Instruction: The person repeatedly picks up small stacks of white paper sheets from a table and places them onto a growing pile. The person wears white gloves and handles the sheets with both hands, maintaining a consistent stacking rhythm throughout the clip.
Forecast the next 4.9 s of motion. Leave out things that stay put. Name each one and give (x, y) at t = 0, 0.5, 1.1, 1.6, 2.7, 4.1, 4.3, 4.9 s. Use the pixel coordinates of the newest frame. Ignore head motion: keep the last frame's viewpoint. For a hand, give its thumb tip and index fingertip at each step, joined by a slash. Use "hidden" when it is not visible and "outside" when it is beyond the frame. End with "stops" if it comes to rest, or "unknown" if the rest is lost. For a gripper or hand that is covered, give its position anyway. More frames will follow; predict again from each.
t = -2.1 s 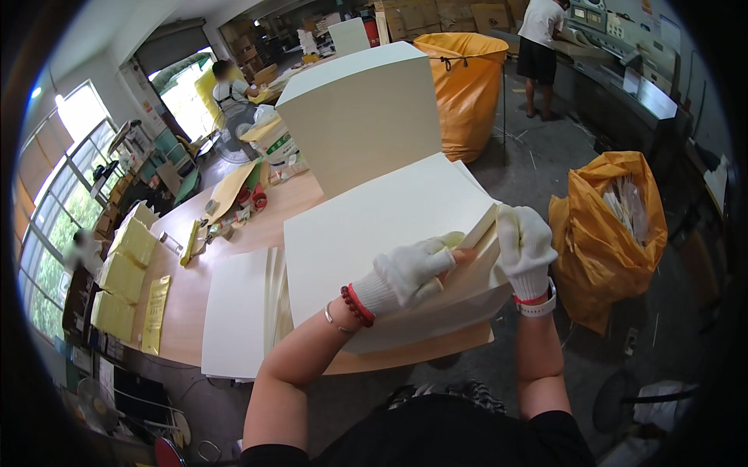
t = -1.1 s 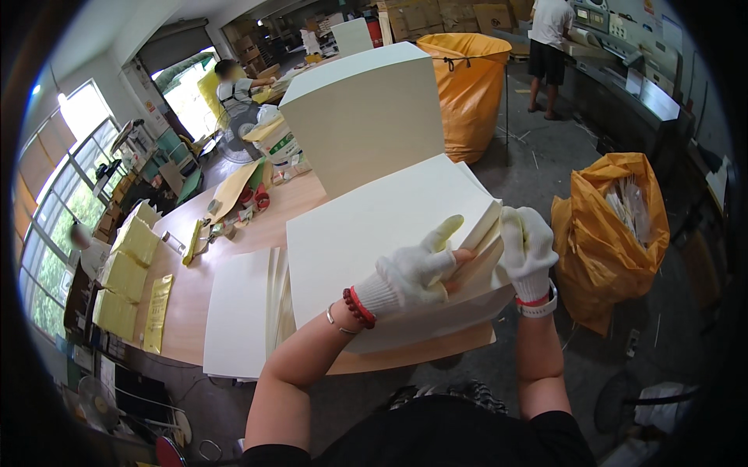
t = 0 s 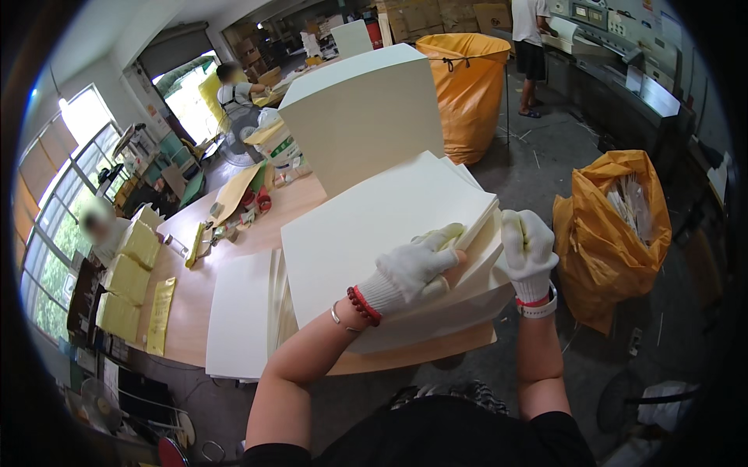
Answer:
small stack of white paper sheets: (376, 237) (377, 236) (377, 237) (377, 237) (376, 236) (328, 290) (250, 313) (239, 315)
left hand: (456, 282)/(464, 257) (444, 276)/(468, 250) (452, 289)/(472, 255) (452, 292)/(471, 258) (449, 286)/(473, 254) (294, 345)/(291, 321) (248, 371)/(242, 355) (244, 357)/(243, 354)
right hand: (507, 224)/(506, 218) (505, 223)/(502, 219) (503, 224)/(503, 220) (502, 227)/(500, 218) (521, 226)/(520, 220) (502, 182)/(497, 201) (499, 185)/(496, 203) (501, 189)/(500, 204)

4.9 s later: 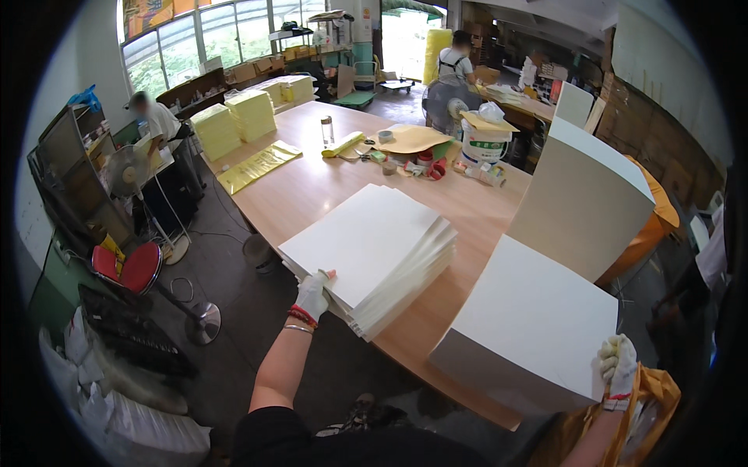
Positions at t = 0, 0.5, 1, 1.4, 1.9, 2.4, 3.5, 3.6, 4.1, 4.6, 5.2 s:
small stack of white paper sheets: (535, 315) (535, 315) (540, 311) (541, 308) (537, 303) (538, 304) (538, 304) (538, 304) stops
left hand: (327, 274)/(326, 268) (453, 316)/(466, 292) (556, 367)/(560, 363) (559, 373)/(560, 360) (557, 369)/(585, 354) (562, 373)/(583, 361) (560, 371)/(582, 364) (559, 368)/(581, 365) (560, 377)/(573, 357) (557, 368)/(580, 361) (561, 368)/(593, 361)
right hand: (624, 334)/(614, 343) (607, 390)/(612, 380) (611, 365)/(610, 379) (619, 354)/(620, 350) (613, 359)/(624, 348) (613, 359)/(622, 352) (616, 361)/(622, 356) stops

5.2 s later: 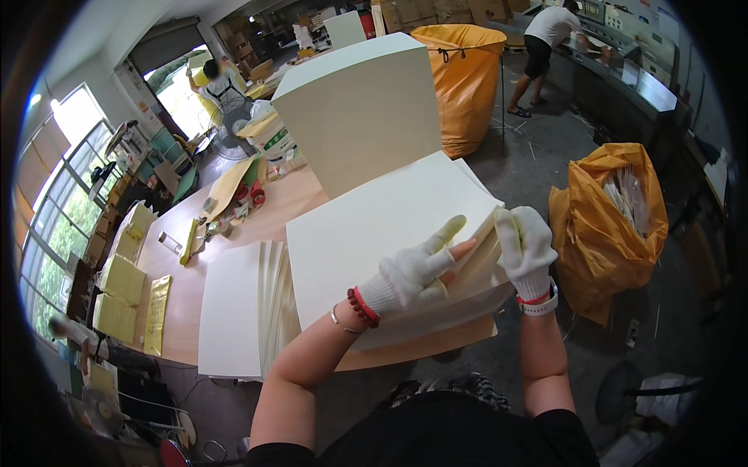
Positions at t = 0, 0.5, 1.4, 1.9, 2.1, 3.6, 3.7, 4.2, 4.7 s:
left hand: (448, 279)/(474, 248) (455, 283)/(473, 251) (452, 284)/(475, 258) (458, 286)/(462, 254) (451, 277)/(471, 245) (446, 279)/(477, 258) (447, 284)/(475, 261) (451, 284)/(473, 258) (461, 290)/(467, 229)
right hand: (506, 219)/(507, 220) (507, 219)/(508, 216) (506, 225)/(507, 227) (508, 223)/(508, 221) (506, 223)/(507, 224) (503, 222)/(505, 229) (504, 221)/(507, 229) (508, 223)/(510, 224) (478, 193)/(470, 202)

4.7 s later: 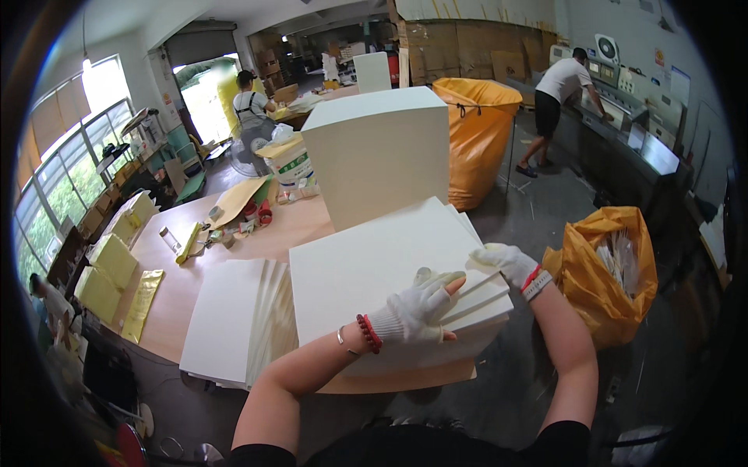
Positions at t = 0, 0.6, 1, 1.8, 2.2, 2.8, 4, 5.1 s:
small stack of white paper sheets: (383, 277) (394, 252) (314, 314) (222, 317) (228, 312) stops
left hand: (449, 328)/(461, 275) (318, 304)/(322, 290) (278, 362)/(276, 343) (220, 359)/(219, 353) (268, 354)/(247, 334) (438, 323)/(436, 318) (441, 330)/(451, 300) (437, 328)/(451, 305)
right hand: (476, 245)/(467, 252) (506, 255)/(501, 238) (493, 243)/(486, 250) (495, 245)/(490, 251) (540, 276)/(530, 268) (482, 289)/(500, 297) (495, 267)/(495, 273) (494, 275)/(495, 264)

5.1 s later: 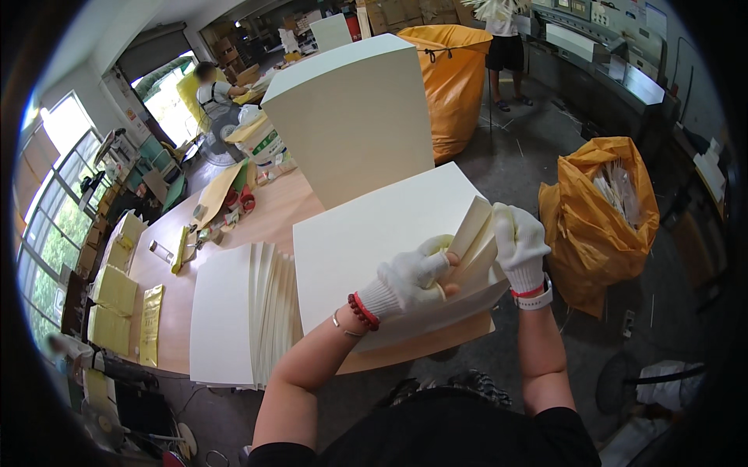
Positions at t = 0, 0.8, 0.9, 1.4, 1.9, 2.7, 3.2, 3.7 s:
right hand: (498, 222)/(497, 209) (499, 218)/(503, 225) (499, 217)/(504, 226) (500, 217)/(502, 224) (497, 217)/(502, 228) (498, 221)/(500, 221) stops

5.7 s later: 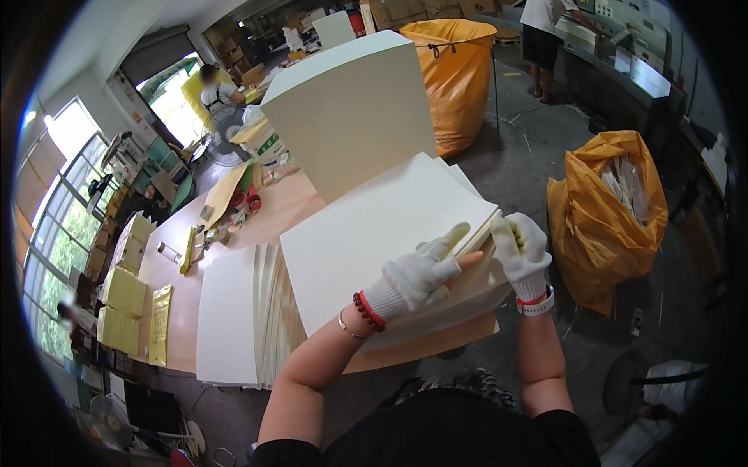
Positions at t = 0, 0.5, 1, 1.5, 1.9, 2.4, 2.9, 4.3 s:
small stack of white paper sheets: (376, 242) (376, 242) (377, 245) (379, 247) (383, 232) (383, 253) (245, 306) (218, 322)
left hand: (448, 284)/(471, 263) (450, 292)/(469, 261) (460, 301)/(457, 233) (447, 270)/(445, 226) (416, 264)/(408, 231) (325, 321)/(327, 296) (241, 378)/(237, 369) (440, 291)/(439, 285)
right hand: (498, 226)/(499, 229) (500, 225)/(499, 225) (472, 181)/(460, 199) (474, 181)/(462, 195) (472, 198)/(464, 192) (484, 193)/(472, 188) (482, 191)/(480, 203) (513, 261)/(522, 264)

